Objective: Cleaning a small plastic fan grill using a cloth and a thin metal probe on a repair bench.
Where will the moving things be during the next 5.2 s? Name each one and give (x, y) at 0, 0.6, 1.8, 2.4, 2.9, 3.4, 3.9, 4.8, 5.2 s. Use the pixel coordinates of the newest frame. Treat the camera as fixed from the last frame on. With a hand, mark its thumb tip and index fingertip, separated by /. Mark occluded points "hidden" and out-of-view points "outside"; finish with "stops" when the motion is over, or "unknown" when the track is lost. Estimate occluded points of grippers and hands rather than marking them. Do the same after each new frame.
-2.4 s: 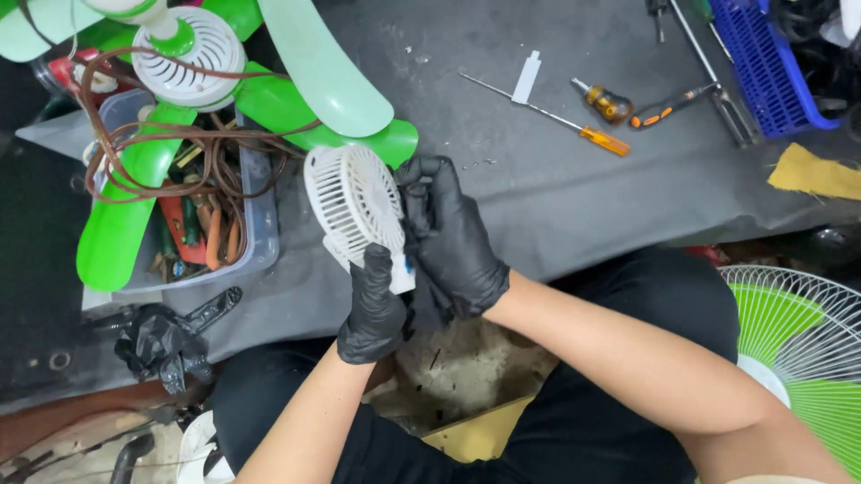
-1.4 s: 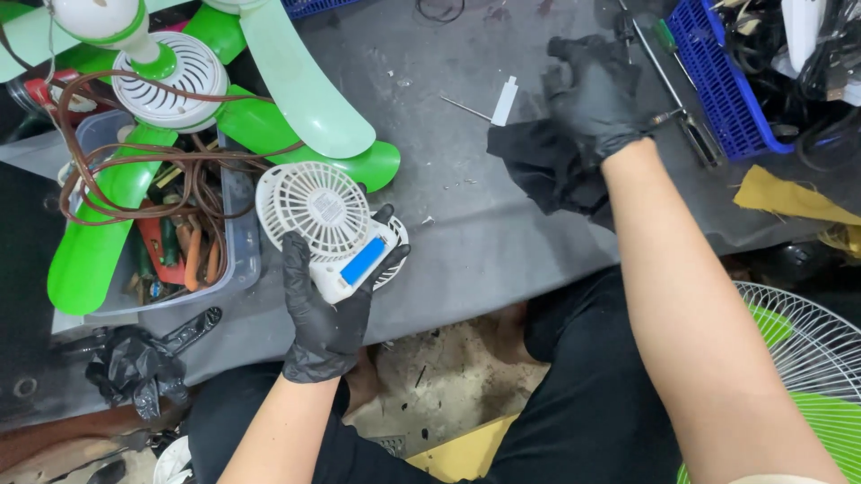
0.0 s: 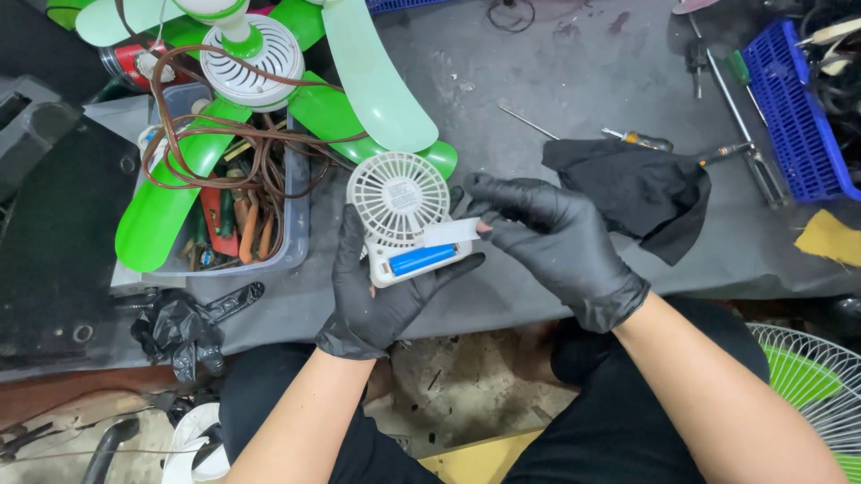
small white fan body: (404, 215) (410, 216) (411, 217) (422, 223) (429, 227) (449, 248) (446, 247) (440, 237) (426, 235)
white battery cover: (452, 231) (425, 265) (531, 203) (442, 277) (462, 268) (468, 276) (458, 286) (449, 290) (441, 287)
left hand: (350, 209)/(423, 179) (365, 213)/(433, 188) (354, 208)/(433, 178) (376, 226)/(431, 197) (394, 218)/(436, 186) (414, 219)/(474, 217) (418, 219)/(484, 221) (408, 218)/(458, 208) (393, 220)/(438, 201)
right hand: (478, 225)/(473, 183) (453, 274)/(436, 261) (521, 215)/(551, 175) (459, 272)/(447, 257) (475, 274)/(460, 253) (475, 279)/(447, 243) (467, 289)/(432, 274) (441, 295)/(424, 269) (427, 294)/(413, 272)

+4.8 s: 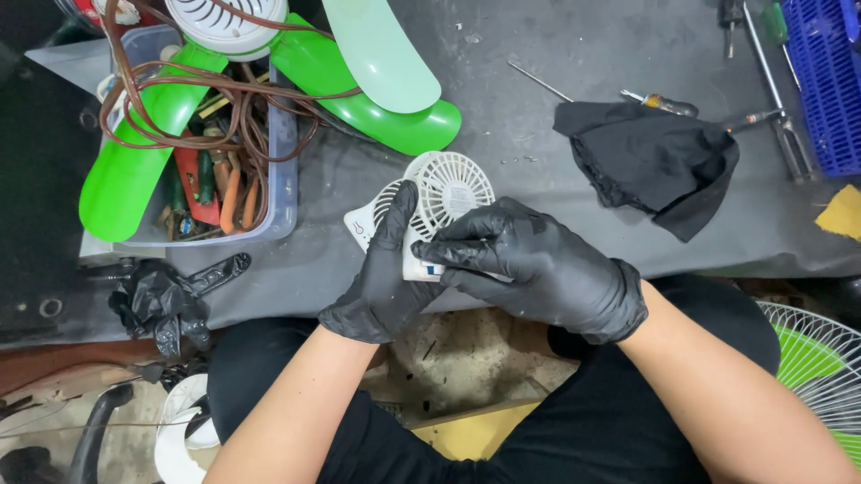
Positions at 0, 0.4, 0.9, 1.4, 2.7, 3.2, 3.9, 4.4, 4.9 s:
small white fan body: (444, 210) (429, 207) (389, 206) (381, 218) (400, 209) (410, 214) (402, 220) (402, 207) (440, 218)
white battery cover: (455, 270) (446, 267) (434, 262) hidden hidden hidden hidden hidden (437, 279)
left hand: (410, 189)/(464, 178) (393, 191)/(443, 169) (378, 230)/(397, 181) (389, 223)/(399, 181) (393, 206)/(388, 181) (401, 206)/(393, 181) (429, 220)/(408, 178) (425, 226)/(399, 183) (427, 176)/(478, 201)
right hand: (446, 276)/(428, 247) (431, 275)/(416, 251) (437, 272)/(442, 273) (433, 282)/(436, 280) (446, 284)/(452, 282) (465, 293)/(460, 283) (461, 292)/(462, 292) (447, 264)/(440, 264) (429, 267)/(424, 255)

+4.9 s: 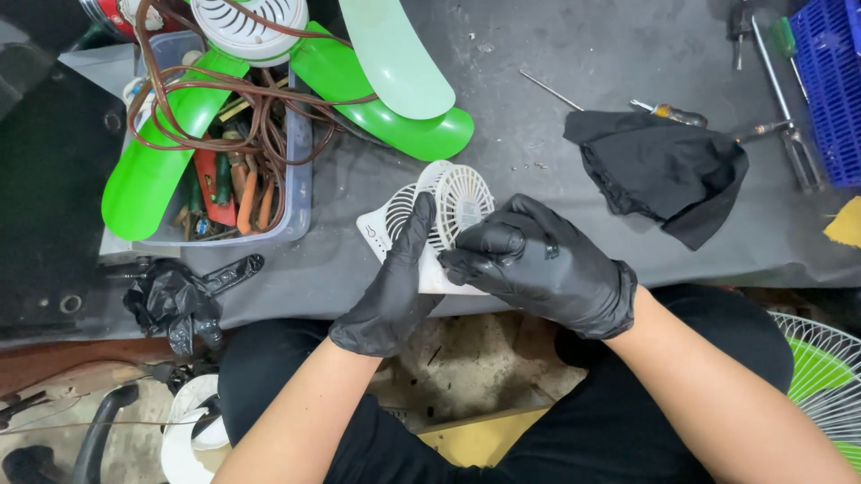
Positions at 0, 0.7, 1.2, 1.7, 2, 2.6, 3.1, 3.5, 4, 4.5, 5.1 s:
small white fan body: (453, 219) (420, 212) (401, 207) (398, 221) (409, 226) (394, 213) (378, 201) (458, 187) (538, 136) (594, 131) (619, 119)
white spiral fan grill cover: (391, 219) (391, 219) (391, 219) (391, 219) (391, 219) (391, 219) (391, 219) (391, 219) (391, 219) (437, 228) (427, 204)
white battery cover: (451, 278) (446, 269) (434, 260) (446, 262) (455, 266) (440, 256) (413, 253) hidden hidden hidden hidden
left hand: (443, 178)/(490, 203) (375, 212)/(407, 174) (359, 211)/(393, 167) (356, 222)/(372, 178) (351, 227)/(362, 183) (335, 228)/(338, 175) (382, 219)/(330, 164) (463, 224)/(401, 150) (408, 189)/(392, 135) (441, 273)/(423, 174) (446, 217)/(422, 164)
right hand: (443, 267)/(439, 255) (466, 268)/(472, 269) (472, 256)/(455, 265) (428, 290)/(436, 295) (423, 298)/(423, 302) (448, 228)/(435, 264) (445, 234)/(451, 229) (458, 246)/(469, 147) (559, 157)/(554, 125) (593, 149)/(564, 145) (667, 94)/(606, 110)

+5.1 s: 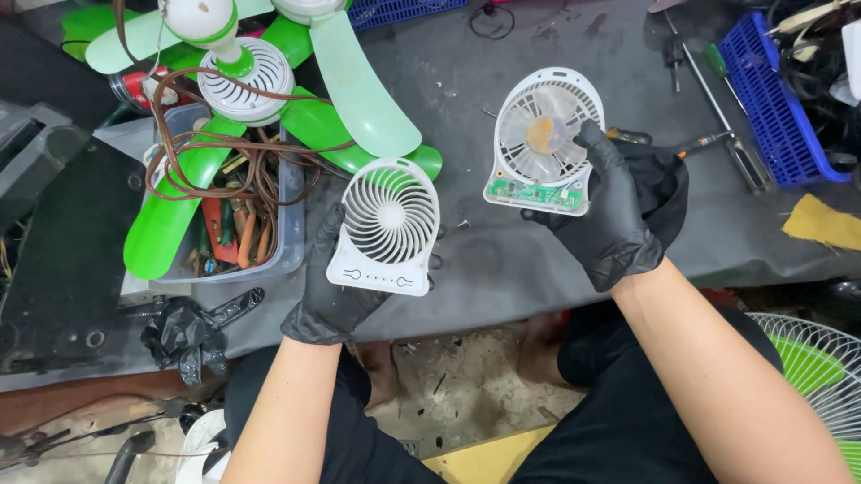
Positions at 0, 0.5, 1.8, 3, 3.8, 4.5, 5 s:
small white fan body: (546, 144) (546, 143) (360, 208) (339, 201) (308, 194) (379, 218) (365, 216)
white spiral fan grill cover: (387, 226) (393, 227) (295, 205) (252, 212) (223, 207) (315, 204) (311, 201)
black cloth: (651, 186) (651, 186) (602, 185) (405, 311) (431, 359) (446, 265) (383, 211)
left hand: (411, 238)/(393, 195) (427, 239)/(363, 180) (341, 214)/(353, 212) (334, 208)/(342, 191) (297, 195)/(310, 166) (335, 186)/(385, 160) (360, 201)/(391, 178)
right hand: (578, 121)/(537, 138) (548, 138)/(546, 131) (587, 169)/(619, 136) (381, 345)/(357, 358) (417, 311)/(400, 328) (463, 192)/(448, 191) (396, 233)/(394, 223)

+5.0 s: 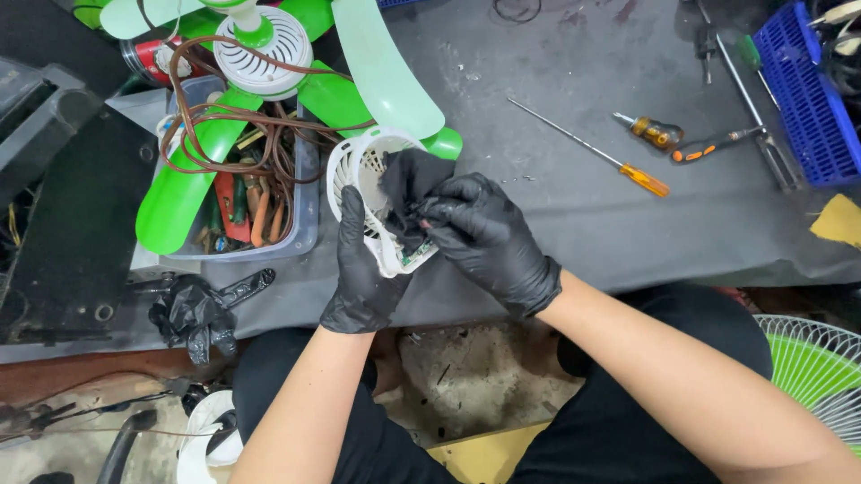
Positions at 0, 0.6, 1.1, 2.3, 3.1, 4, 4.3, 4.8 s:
small white fan body: (389, 199) (416, 207) (389, 202) (387, 215) (391, 221) (410, 210) (408, 206) (400, 193)
white spiral fan grill cover: (343, 177) (377, 179) (349, 189) (311, 184) (322, 190) (350, 186) (345, 184) (338, 186)
black cloth: (417, 191) (474, 205) (456, 204) (640, 171) stops
left hand: (385, 183)/(417, 161) (398, 177)/(435, 186) (376, 179)/(420, 179) (314, 216)/(341, 166) (323, 224)/(349, 173) (358, 223)/(400, 178) (351, 203)/(397, 180) (349, 186)/(377, 152)
right hand: (422, 217)/(421, 207) (430, 221)/(429, 209) (420, 226)/(420, 215) (645, 76)/(637, 67) (439, 252)/(430, 190) (430, 266)/(433, 170) (407, 268)/(424, 173) (506, 201)/(490, 192)

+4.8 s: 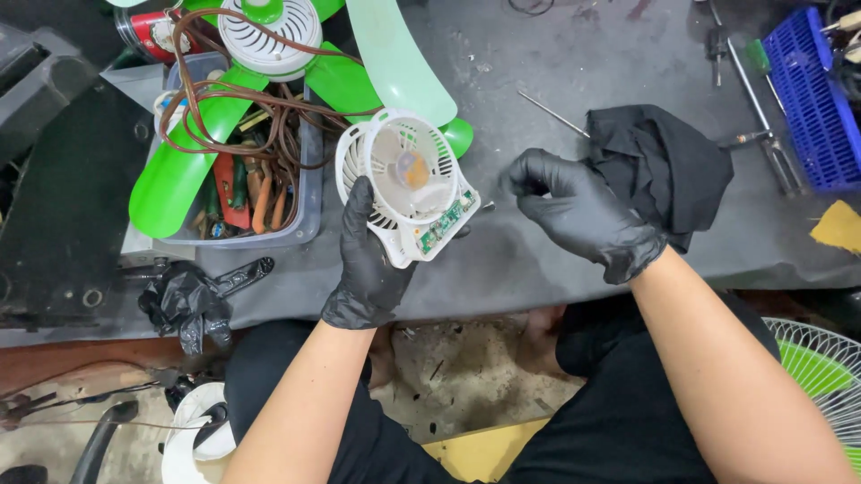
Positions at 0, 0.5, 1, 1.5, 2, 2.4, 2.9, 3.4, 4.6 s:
small white fan body: (418, 183) (456, 195) (472, 202) (459, 212) (455, 216) (455, 217) (456, 224) (451, 226) (468, 205)
white spiral fan grill cover: (354, 172) (378, 181) (380, 189) (425, 216) (420, 222) (426, 227) (421, 234) (421, 236) (468, 228)
left hand: (366, 172)/(396, 139) (409, 163)/(392, 155) (408, 182)/(350, 150) (474, 253)/(413, 146) (483, 274)/(409, 155) (514, 285)/(419, 159) (506, 282)/(417, 168) (497, 269)/(409, 169) (482, 226)/(432, 168)
right hand: (519, 196)/(504, 186) (482, 161)/(456, 177) (511, 157)/(451, 182) (458, 262)/(463, 151) (453, 278)/(458, 159) (457, 279)/(458, 162) (461, 294)/(460, 166) (447, 298)/(452, 171) (465, 224)/(473, 154)

